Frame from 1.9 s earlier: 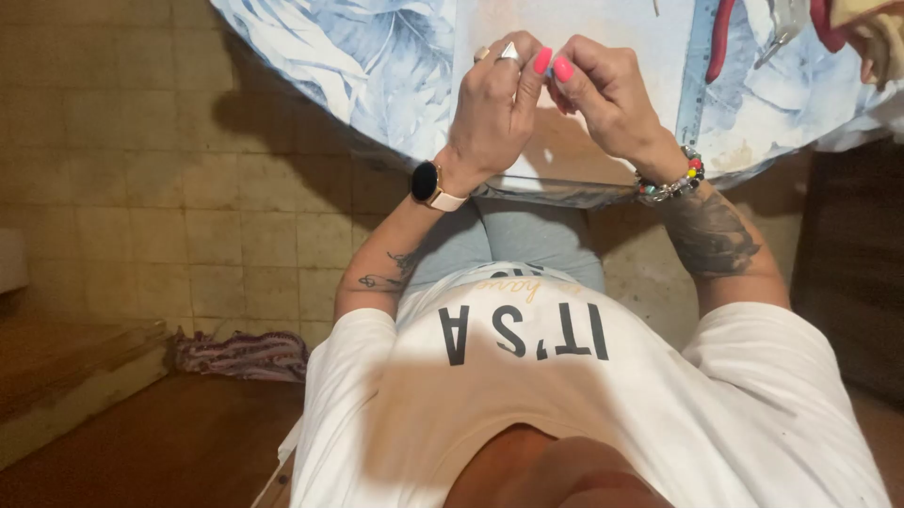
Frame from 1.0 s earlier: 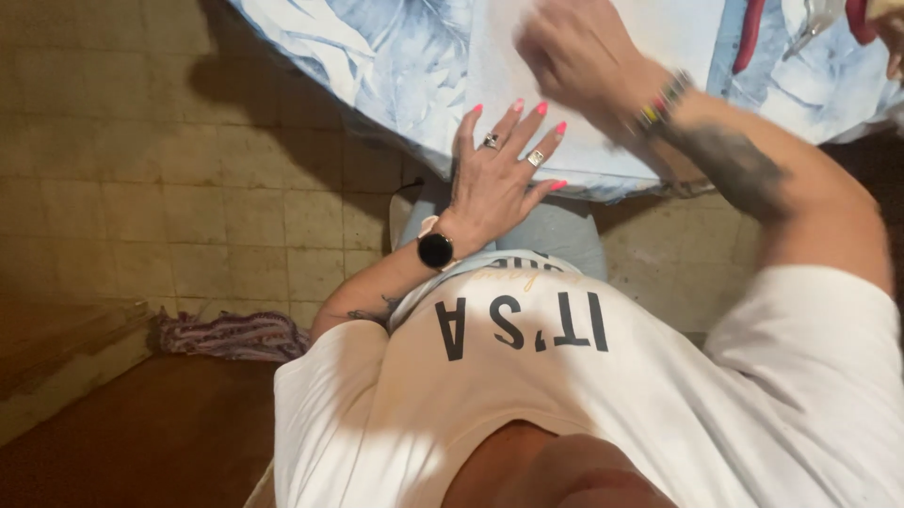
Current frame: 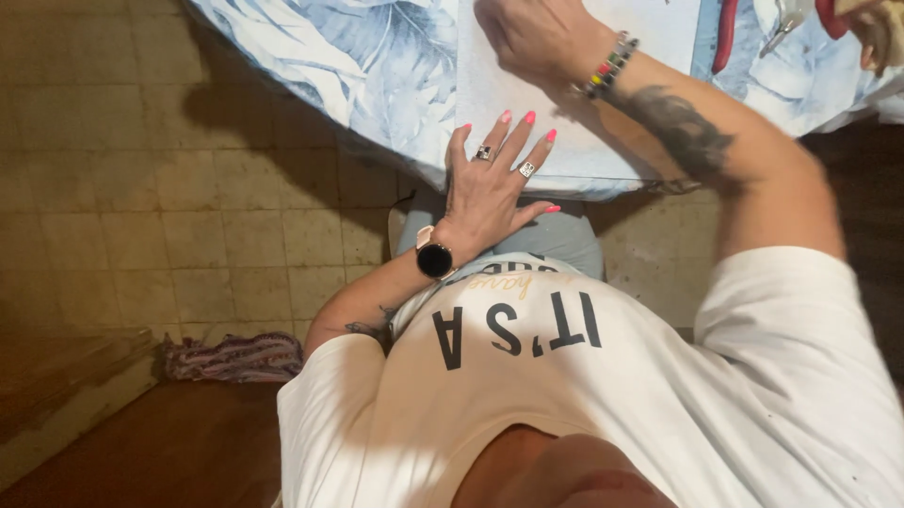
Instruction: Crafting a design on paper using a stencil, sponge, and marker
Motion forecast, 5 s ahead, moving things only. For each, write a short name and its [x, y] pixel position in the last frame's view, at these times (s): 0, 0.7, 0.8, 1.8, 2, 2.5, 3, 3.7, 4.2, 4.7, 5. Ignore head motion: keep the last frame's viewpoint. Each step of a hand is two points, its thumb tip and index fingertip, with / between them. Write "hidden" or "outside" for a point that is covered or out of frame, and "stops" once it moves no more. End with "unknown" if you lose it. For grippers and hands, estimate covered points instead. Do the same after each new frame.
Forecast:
small blue piece: hidden [577, 93] [571, 93] [567, 100] [564, 105] hidden hidden hidden [607, 103] [575, 112] [577, 113]
left hand: [554, 207]/[550, 134] [559, 133]/[553, 90] [560, 128]/[555, 86] [563, 116]/[566, 94] [564, 121]/[563, 101] [549, 176]/[540, 122] [546, 181]/[536, 123] [557, 194]/[538, 124] [577, 149]/[565, 102] [574, 125]/[575, 101] [568, 126]/[578, 103]
right hand: [500, 29]/[511, 36] [582, 91]/[578, 118] [577, 93]/[565, 112] [577, 98]/[556, 123] [575, 100]/[569, 130] [584, 117]/[601, 122] [524, 67]/[544, 78] [531, 59]/[540, 60] [615, 96]/[623, 121] [587, 105]/[582, 134] [589, 104]/[594, 139]

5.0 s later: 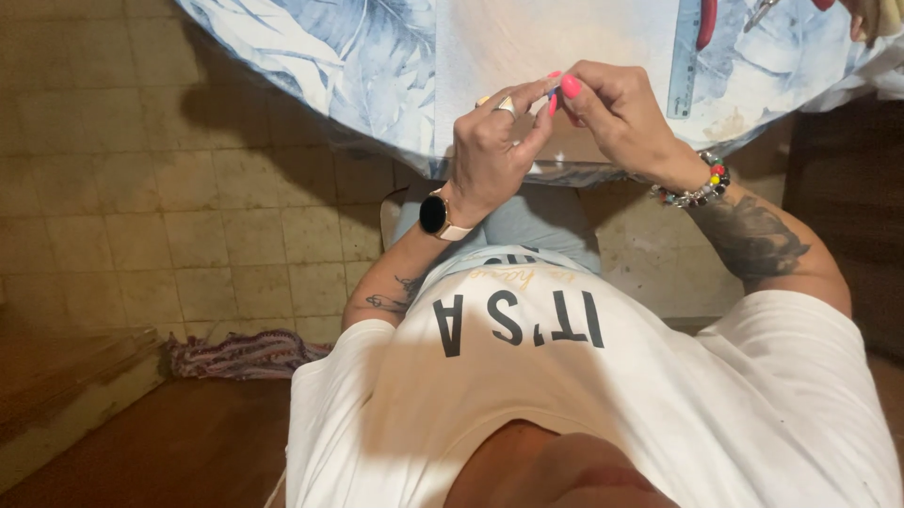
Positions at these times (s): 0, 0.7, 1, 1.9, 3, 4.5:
small blue piece: [554, 92] hidden hidden hidden [538, 79] hidden
left hand: [546, 106]/[553, 82] [533, 156]/[525, 118] [529, 159]/[523, 120] [532, 169]/[523, 119] [526, 102]/[526, 73] [531, 126]/[522, 87]
right hand: [564, 82]/[572, 119] [519, 63]/[533, 69] unknown

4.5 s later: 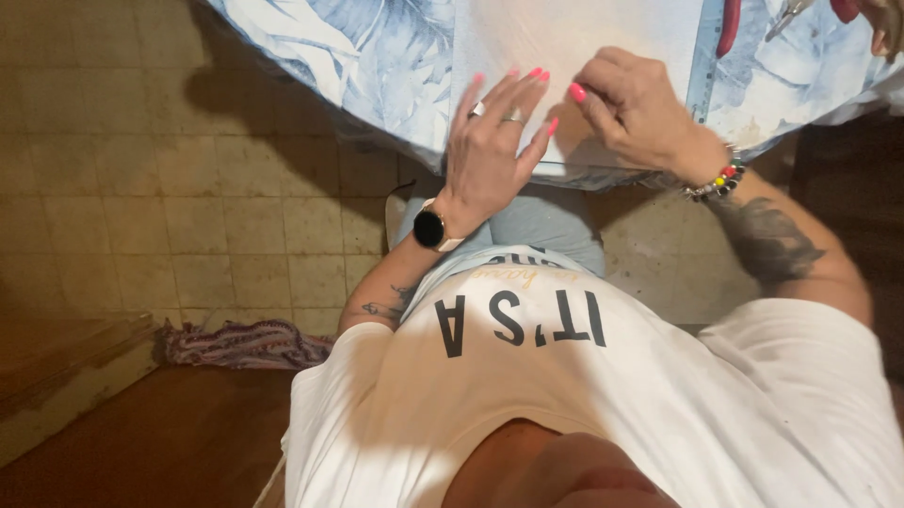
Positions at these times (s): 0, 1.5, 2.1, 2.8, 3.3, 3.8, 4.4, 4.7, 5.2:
white sheet with a peach-colored patch: [576, 51] [566, 98] [565, 105] [561, 113] stops
left hand: [552, 123]/[546, 82] [588, 219]/[617, 168] [584, 216]/[616, 175] [586, 224]/[618, 180] [593, 221]/[628, 181] [594, 217]/[632, 180] stops
right hand: [581, 92]/[586, 97] [630, 177]/[638, 189] [629, 186]/[637, 192] [655, 183]/[649, 210] [651, 181]/[660, 197] [661, 195]/[666, 209] [651, 184]/[658, 196] stops

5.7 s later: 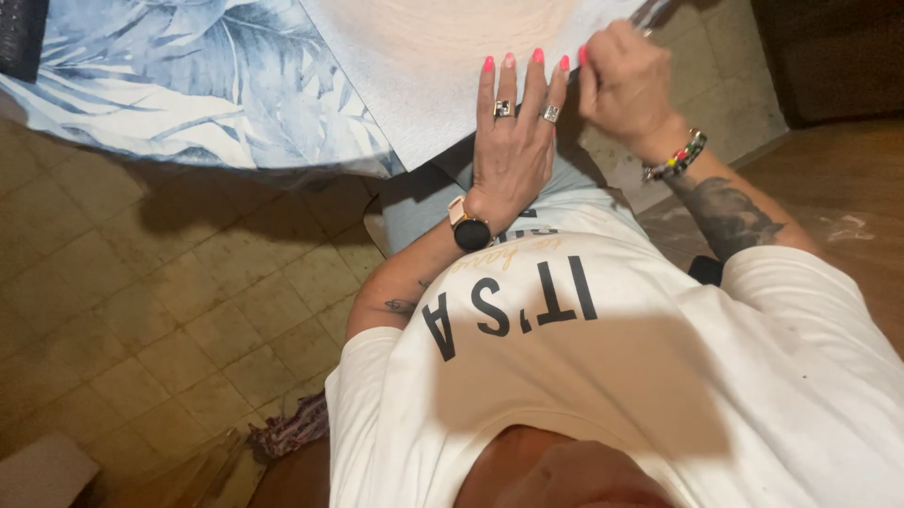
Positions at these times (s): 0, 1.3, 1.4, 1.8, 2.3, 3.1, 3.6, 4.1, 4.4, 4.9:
white sheet with a peach-colored patch: [458, 37] [458, 38] [457, 38] [456, 35] [453, 35] [453, 35] [450, 34] [451, 36] [450, 37] [461, 17]
left hand: [546, 127]/[566, 63] [543, 123]/[565, 64] [544, 126]/[566, 65] [546, 125]/[566, 63] [549, 126]/[567, 66] [546, 127]/[567, 69] [547, 129]/[565, 68] [546, 127]/[564, 67] [547, 127]/[565, 65] [575, 107]/[564, 34]
right hand: [593, 60]/[602, 67] [597, 47]/[613, 59] [592, 55]/[607, 63] [625, 22]/[641, 40] [605, 36]/[612, 74] [592, 53]/[605, 61] [595, 54]/[609, 58] [600, 48]/[613, 55] [597, 53]/[607, 57] [615, 2]/[632, 36]

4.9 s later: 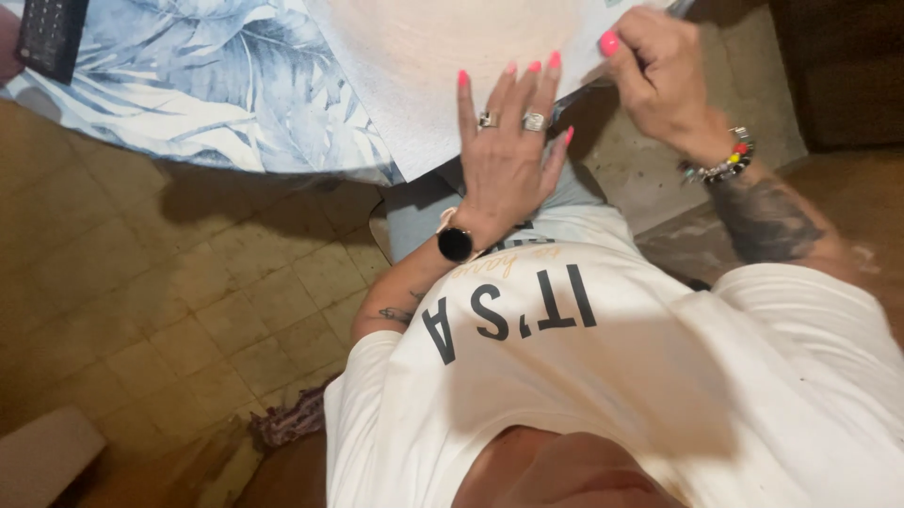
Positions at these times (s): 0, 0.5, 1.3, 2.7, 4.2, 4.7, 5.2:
small blue piece: hidden outside hidden hidden [453, 56] hidden hidden
white sheet with a peach-colored patch: [460, 42] [457, 8] stops
left hand: [568, 130]/[554, 64] [477, 44]/outside [454, 44]/[450, 5] [454, 70]/[446, 27] [455, 76]/[442, 45] [446, 96]/[423, 63] [429, 131]/[425, 104]
right hand: [605, 34]/[623, 66] outside/[486, 25] [456, 4]/[453, 41] [442, 36]/[455, 72] [454, 43]/[456, 71] [438, 48]/[460, 68] unknown

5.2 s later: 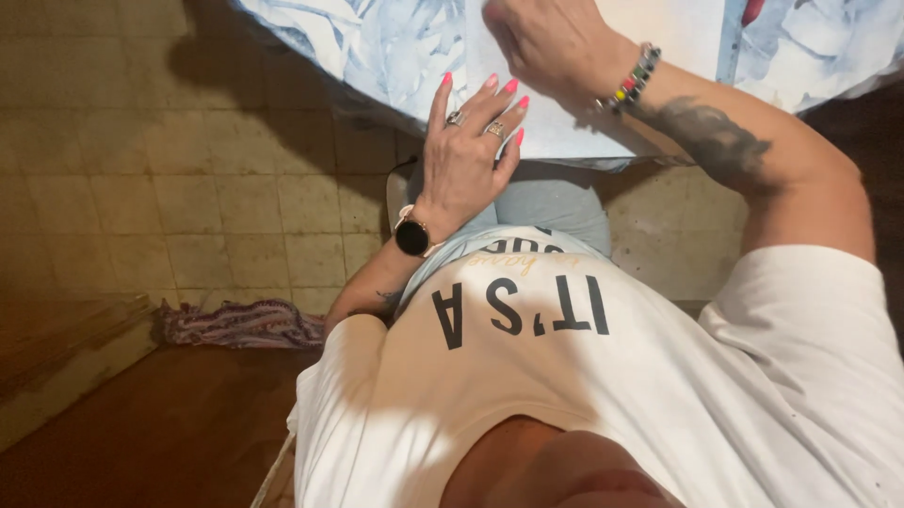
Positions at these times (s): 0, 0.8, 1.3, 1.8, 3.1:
left hand: [515, 131]/[525, 106] [575, 83]/[574, 61] [566, 87]/[577, 49] [568, 95]/[580, 54] outside

